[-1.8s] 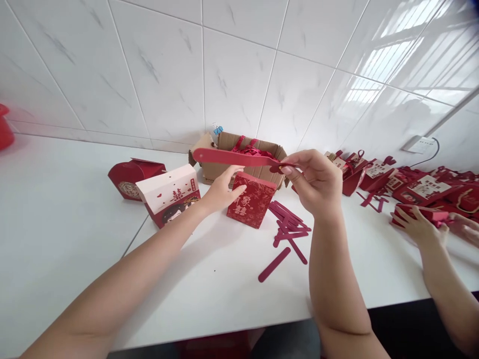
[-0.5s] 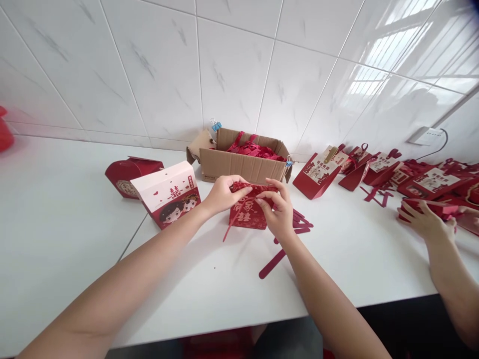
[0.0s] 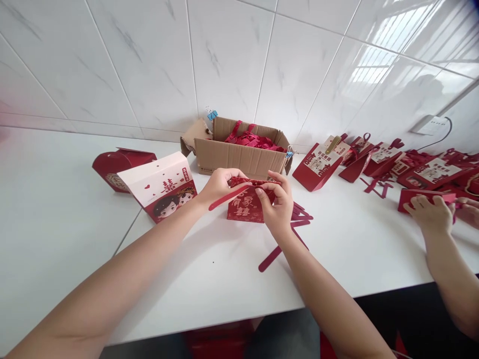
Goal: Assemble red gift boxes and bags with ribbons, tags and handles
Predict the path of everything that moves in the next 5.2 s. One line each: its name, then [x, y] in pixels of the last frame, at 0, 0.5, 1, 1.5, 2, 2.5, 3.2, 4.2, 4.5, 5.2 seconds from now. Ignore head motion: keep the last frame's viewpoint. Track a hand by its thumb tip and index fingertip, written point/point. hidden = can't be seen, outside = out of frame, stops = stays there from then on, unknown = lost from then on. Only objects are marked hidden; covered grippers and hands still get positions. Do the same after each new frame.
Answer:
red gift box with gold lettering: [246, 203] [247, 204] [247, 209] [248, 210] [249, 209] [250, 210] [249, 210] [252, 211] [253, 211] [257, 212]
red handle strap: [232, 194] [232, 198] [229, 190] [242, 177] [243, 186] [242, 189] [240, 199] [244, 197] [245, 198] [247, 202]
left hand: [256, 188]/[249, 187] [255, 193]/[250, 191] [253, 202]/[259, 199] [254, 173]/[243, 145] [247, 176]/[248, 164] [243, 182]/[244, 184] [244, 221]/[264, 197] [255, 198]/[261, 204] [251, 199]/[262, 201] [262, 213]/[257, 212]
right hand: [261, 188]/[260, 190] [262, 192]/[262, 194] [263, 198]/[268, 190] [258, 205]/[261, 202] stops

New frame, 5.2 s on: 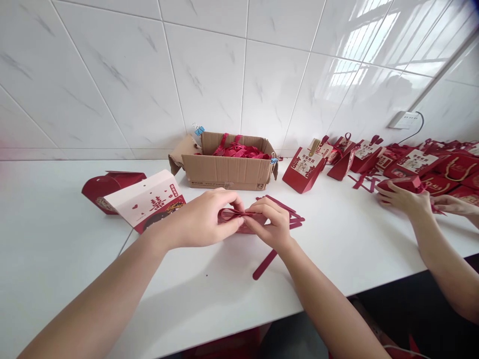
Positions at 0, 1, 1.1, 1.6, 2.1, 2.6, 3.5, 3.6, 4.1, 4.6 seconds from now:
red gift box with gold lettering: [241, 221] [241, 221] [240, 222] [240, 226] [242, 230] stops
red handle strap: [231, 212] [236, 213] [236, 213] [239, 212] [243, 208] [241, 203] [239, 202] [239, 201] [239, 200] [244, 196]
left hand: [244, 222]/[241, 221] [238, 219]/[238, 225] [241, 222]/[240, 224] [243, 217]/[243, 219] [243, 215]/[251, 202] [240, 210]/[243, 194] [241, 209]/[241, 192] [242, 208]/[240, 192] [242, 212]/[249, 180] [236, 210]/[245, 189]
right hand: [244, 217]/[245, 214] [242, 223]/[244, 216] [243, 222]/[244, 218] [249, 217]/[247, 218] [249, 215]/[250, 217] [245, 214]/[244, 202] [247, 208]/[242, 204] [247, 208]/[243, 207] [240, 218]/[245, 216] [246, 211]/[249, 209]

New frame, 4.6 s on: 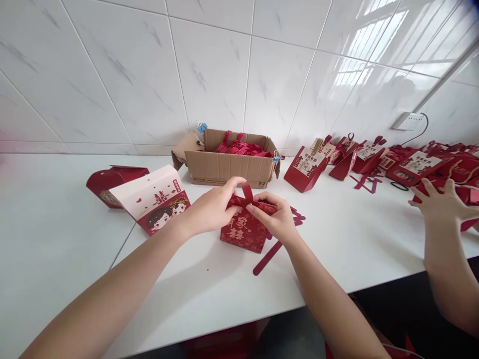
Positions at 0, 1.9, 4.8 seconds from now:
red gift box with gold lettering: [245, 227] [299, 178] [304, 170]
red handle strap: [247, 192] [310, 153] hidden
red and cream cartoon couple gift box: [153, 201] [200, 205] hidden
left hand: [238, 206]/[247, 186] [201, 177]/[190, 158] unknown
right hand: [248, 208]/[251, 205] [296, 183]/[308, 166] unknown

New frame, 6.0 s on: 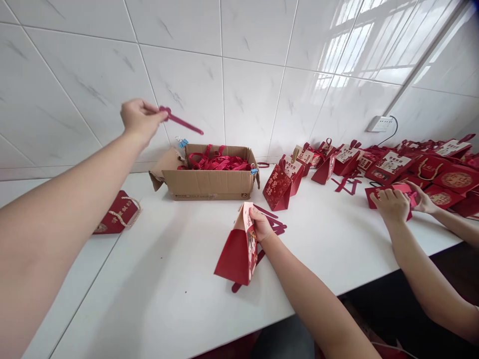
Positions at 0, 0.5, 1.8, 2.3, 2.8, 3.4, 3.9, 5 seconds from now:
red and cream cartoon couple gift box: [239, 249] [222, 219] [201, 226] stops
magenta handle strap: [181, 122] [201, 187] [206, 183] [213, 185] [208, 179] [206, 184] [206, 185] [178, 219]
left hand: [170, 116]/[159, 114] [186, 177]/[175, 170] [199, 179]/[194, 178] [204, 190]/[205, 182] [203, 183]/[202, 184] [200, 178]/[201, 188] [198, 181]/[203, 186] [203, 183]/[209, 179]
right hand: [247, 209]/[242, 211] [230, 205]/[232, 204] [199, 185]/[201, 184] [203, 182]/[207, 180] [204, 185]/[205, 182] [205, 188]/[205, 187] [204, 188]/[206, 188] [214, 192]/[208, 196]

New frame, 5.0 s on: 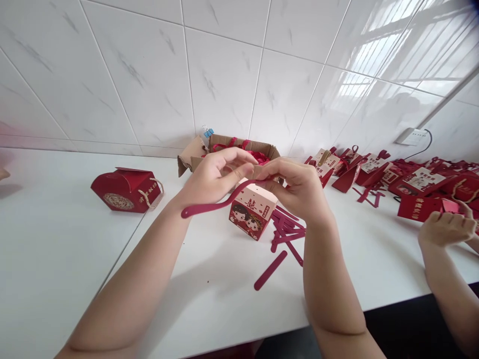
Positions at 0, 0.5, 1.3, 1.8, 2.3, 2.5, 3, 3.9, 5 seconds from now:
red and cream cartoon couple gift box: [252, 212] [256, 210] [247, 220] [247, 223] [249, 226] [250, 226] [248, 223] [247, 224] [246, 229]
magenta handle strap: [223, 202] [268, 239] [231, 231] [228, 224] [223, 200] [222, 202] [232, 203] [239, 211] [243, 218]
left hand: [253, 168]/[255, 165] [249, 197]/[247, 178] [244, 205]/[242, 196] [248, 204]/[244, 204] [246, 208]/[249, 208] [247, 210]/[250, 208] [244, 215]/[252, 203] [237, 207]/[253, 207] [246, 213]/[255, 216]
right hand: [263, 180]/[257, 183] [275, 209]/[277, 208] [252, 215]/[253, 214] [252, 212]/[253, 212] [258, 211]/[255, 209] [259, 210]/[257, 210] [261, 213]/[264, 214] [256, 223]/[258, 226] [253, 225]/[256, 227]

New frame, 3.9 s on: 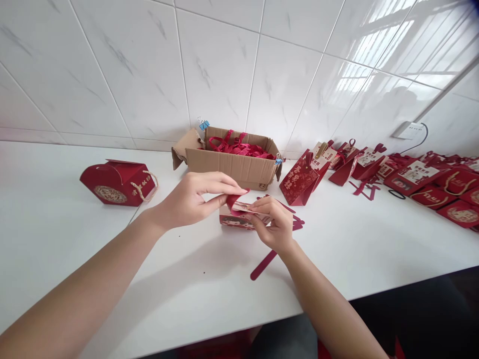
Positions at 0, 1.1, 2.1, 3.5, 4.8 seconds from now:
red and cream cartoon couple gift box: [241, 214] [240, 219] [248, 217] [243, 222] [283, 198]
magenta handle strap: [233, 201] [237, 208] [232, 205] [234, 204] [317, 171]
left hand: [231, 197]/[247, 197] [240, 203]/[249, 206] [238, 211]/[252, 198] [247, 215]/[245, 198] [224, 186]/[221, 184]
right hand: [251, 214]/[253, 217] [248, 216]/[250, 218] [245, 213]/[248, 210] [246, 218]/[246, 218] [303, 179]/[311, 183]

